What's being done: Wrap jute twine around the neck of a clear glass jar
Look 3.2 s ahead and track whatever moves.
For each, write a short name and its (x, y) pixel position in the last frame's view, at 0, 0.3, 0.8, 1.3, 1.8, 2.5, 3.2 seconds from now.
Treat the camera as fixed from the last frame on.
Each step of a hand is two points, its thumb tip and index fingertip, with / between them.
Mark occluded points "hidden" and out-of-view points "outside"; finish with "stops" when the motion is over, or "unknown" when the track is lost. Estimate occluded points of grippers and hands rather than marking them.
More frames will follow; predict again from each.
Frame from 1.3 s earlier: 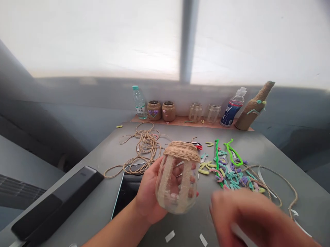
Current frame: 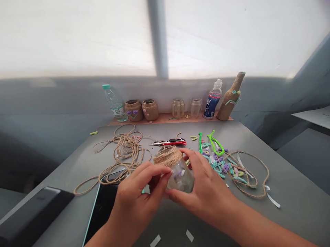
left hand: (168, 177)/(171, 176) (164, 175)/(168, 176) (162, 172)/(167, 174) (161, 171)/(163, 172) (161, 173)/(167, 173) (165, 169)/(154, 162) (166, 169)/(160, 162)
right hand: (168, 189)/(179, 151) (170, 190)/(180, 153) (170, 186)/(180, 151) (170, 186)/(180, 151) (171, 188)/(180, 153) (174, 188)/(180, 153) (177, 165)/(179, 152)

